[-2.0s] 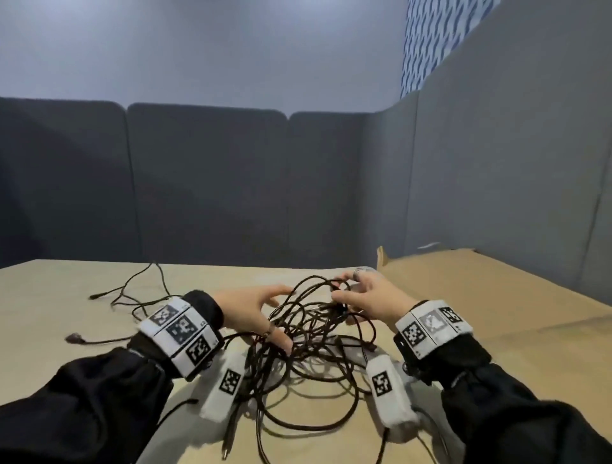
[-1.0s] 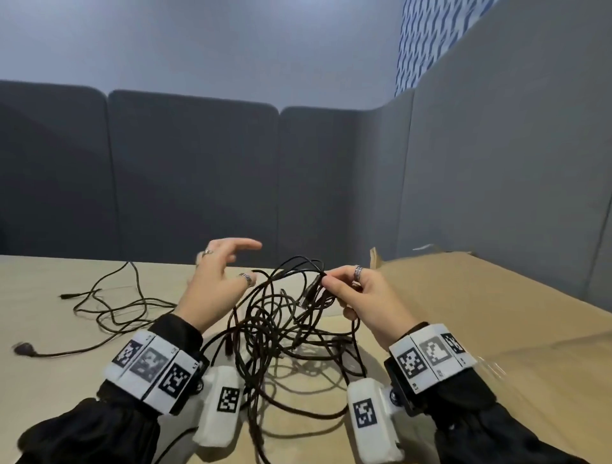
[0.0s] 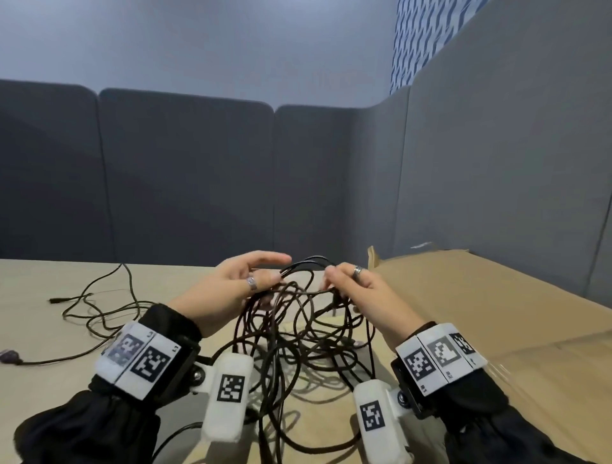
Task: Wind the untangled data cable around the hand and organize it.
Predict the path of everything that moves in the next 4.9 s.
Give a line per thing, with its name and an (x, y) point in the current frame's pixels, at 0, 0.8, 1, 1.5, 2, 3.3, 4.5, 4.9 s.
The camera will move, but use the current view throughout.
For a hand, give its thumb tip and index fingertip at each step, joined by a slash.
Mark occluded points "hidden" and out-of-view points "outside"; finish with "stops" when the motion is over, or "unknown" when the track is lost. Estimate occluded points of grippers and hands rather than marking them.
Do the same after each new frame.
tangled bundle of black cables: (298, 340) (310, 340) (310, 339) (303, 348) (305, 371) (310, 347) (270, 298) (261, 341)
left hand: (293, 281)/(295, 264) (271, 285)/(284, 273) (268, 276)/(280, 278) (245, 247)/(254, 251) (277, 258)/(285, 259) (320, 309)/(313, 271) (230, 264)/(240, 267) (244, 276)/(222, 269)
right hand: (326, 266)/(321, 286) (384, 241)/(365, 259) (386, 242)/(369, 253) (432, 244)/(421, 237) (305, 305)/(295, 283) (323, 263)/(310, 255) (465, 236)/(461, 230) (373, 226)/(361, 239)

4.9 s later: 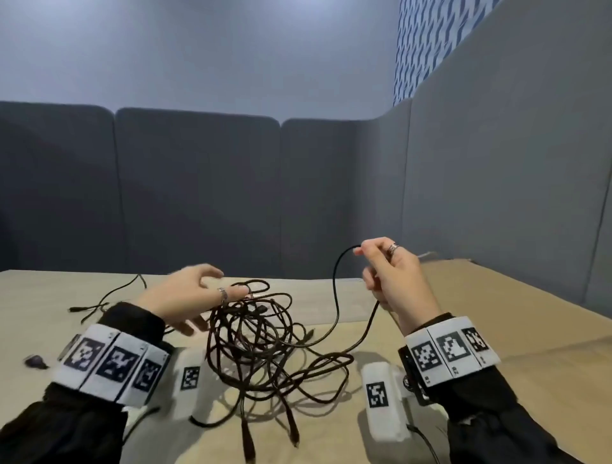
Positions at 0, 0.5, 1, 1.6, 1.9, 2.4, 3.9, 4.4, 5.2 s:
tangled bundle of black cables: (263, 346) (282, 374) (286, 366) (297, 377) (280, 367) (243, 318) (260, 335) (278, 356) (288, 367)
left hand: (248, 285)/(228, 279) (306, 322)/(303, 331) (308, 293)/(318, 295) (297, 388)/(324, 334) (277, 348)/(300, 328) (218, 258)/(224, 253) (219, 220)/(228, 228) (293, 279)/(299, 244) (157, 218)/(171, 227)
right hand: (368, 239)/(356, 251) (437, 233)/(426, 233) (308, 296)/(311, 306) (369, 269)/(361, 264) (335, 304)/(334, 310) (327, 293)/(340, 318) (305, 295)/(319, 313) (302, 276)/(327, 297) (333, 302)/(355, 316)

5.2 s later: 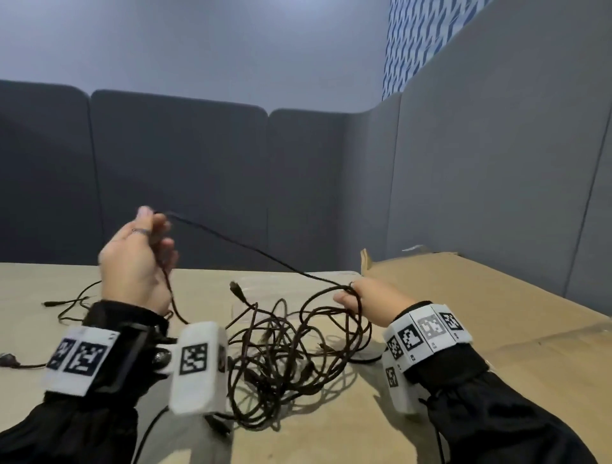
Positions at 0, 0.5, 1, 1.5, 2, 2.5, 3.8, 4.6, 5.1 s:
tangled bundle of black cables: (287, 362) (289, 361) (288, 362) (293, 365) (296, 382) (307, 377) (298, 379) (301, 385) (332, 370)
single black data cable: hidden hidden hidden (233, 260) (190, 288) (188, 373) (236, 234) (234, 232) (167, 214)
left hand: (146, 206)/(162, 216) (309, 288)/(321, 259) (306, 286)/(300, 313) (218, 215)/(217, 224) (168, 205)/(171, 205) (219, 376)/(249, 328) (194, 164)/(196, 175) (244, 156)/(245, 176) (67, 166)/(83, 165)
right hand: (330, 295)/(352, 309) (307, 275)/(321, 289) (306, 275)/(318, 295) (305, 303)/(331, 312) (288, 322)/(283, 303) (333, 336)/(336, 335) (291, 276)/(281, 292) (268, 314)/(269, 307) (330, 306)/(333, 307)

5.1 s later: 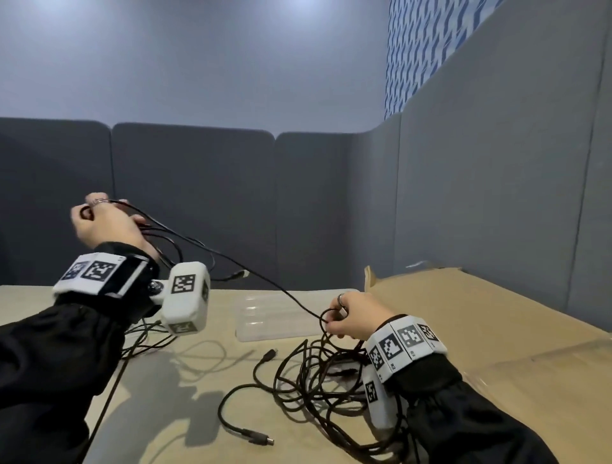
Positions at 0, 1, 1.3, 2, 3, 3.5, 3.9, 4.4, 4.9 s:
tangled bundle of black cables: (327, 387) (322, 391) (326, 390) (323, 389) (290, 354) (296, 376) (335, 331) (332, 376) (315, 371)
single black data cable: (167, 244) (241, 324) (165, 305) (119, 342) stops
left hand: (87, 202)/(101, 200) (278, 296)/(271, 294) (193, 260)/(183, 247) (313, 365)/(312, 317) (253, 273)/(269, 287) (305, 363)/(298, 308) (240, 279)/(238, 298) (239, 266)/(256, 256) (309, 345)/(313, 309)
right hand: (327, 324)/(329, 325) (305, 321)/(317, 311) (319, 332)/(334, 317) (307, 300)/(308, 319) (346, 258)/(333, 263) (327, 255)/(327, 260) (456, 234)/(447, 236) (348, 242)/(332, 254) (333, 179)/(318, 187)

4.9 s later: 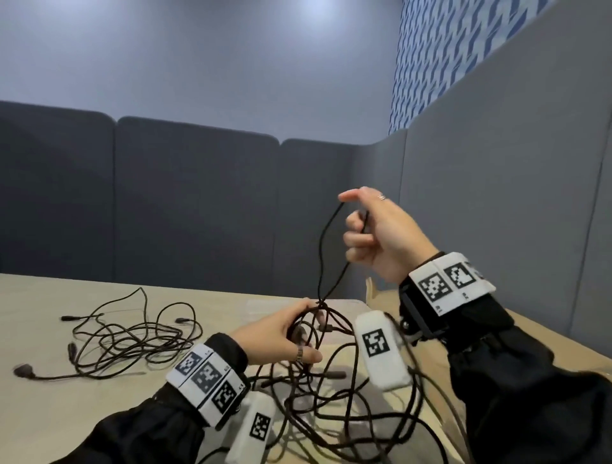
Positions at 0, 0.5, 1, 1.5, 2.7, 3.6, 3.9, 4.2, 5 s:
tangled bundle of black cables: (335, 383) (307, 378) (313, 377) (296, 379) (298, 360) (316, 379) (307, 385) (307, 386) (307, 380)
left hand: (323, 356)/(328, 319) (291, 321)/(287, 306) (285, 330)/(283, 294) (285, 324)/(298, 292) (278, 304)/(282, 290) (337, 328)/(304, 322) (307, 305)/(320, 295) (301, 305)/(320, 301) (289, 300)/(288, 312)
right hand: (358, 191)/(344, 198) (325, 280)/(324, 265) (315, 306)/(317, 314) (392, 199)/(386, 210) (370, 224)/(364, 235) (299, 228)/(286, 241) (360, 231)/(349, 238) (348, 286)/(343, 265) (405, 243)/(403, 257)

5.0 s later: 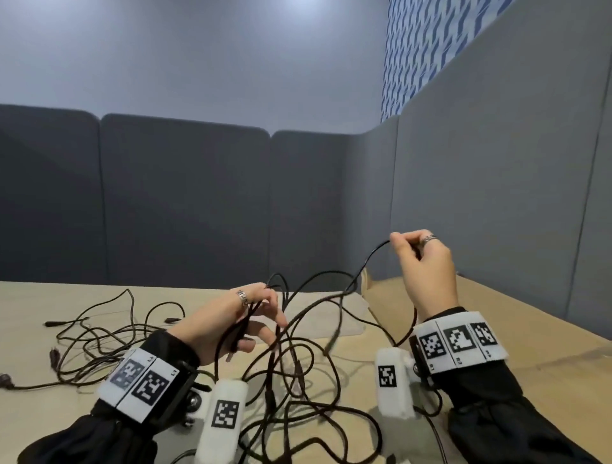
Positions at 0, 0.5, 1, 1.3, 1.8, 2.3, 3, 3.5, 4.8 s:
tangled bundle of black cables: (296, 378) (286, 378) (278, 368) (285, 328) (307, 325) (324, 338) (296, 361) (297, 360) (292, 362)
left hand: (275, 295)/(274, 308) (262, 284)/(264, 287) (221, 251)/(235, 253) (204, 256)/(216, 253) (228, 277)/(203, 270) (353, 352)/(334, 263) (288, 305)/(289, 314) (285, 298)/(292, 301) (270, 288)/(280, 273)
right hand: (395, 231)/(393, 245) (394, 250)/(396, 261) (290, 315)/(304, 313) (351, 210)/(358, 233) (446, 157)/(435, 174) (329, 134)/(330, 164) (434, 192)/(439, 193) (305, 287)/(300, 296) (294, 291)/(293, 309)

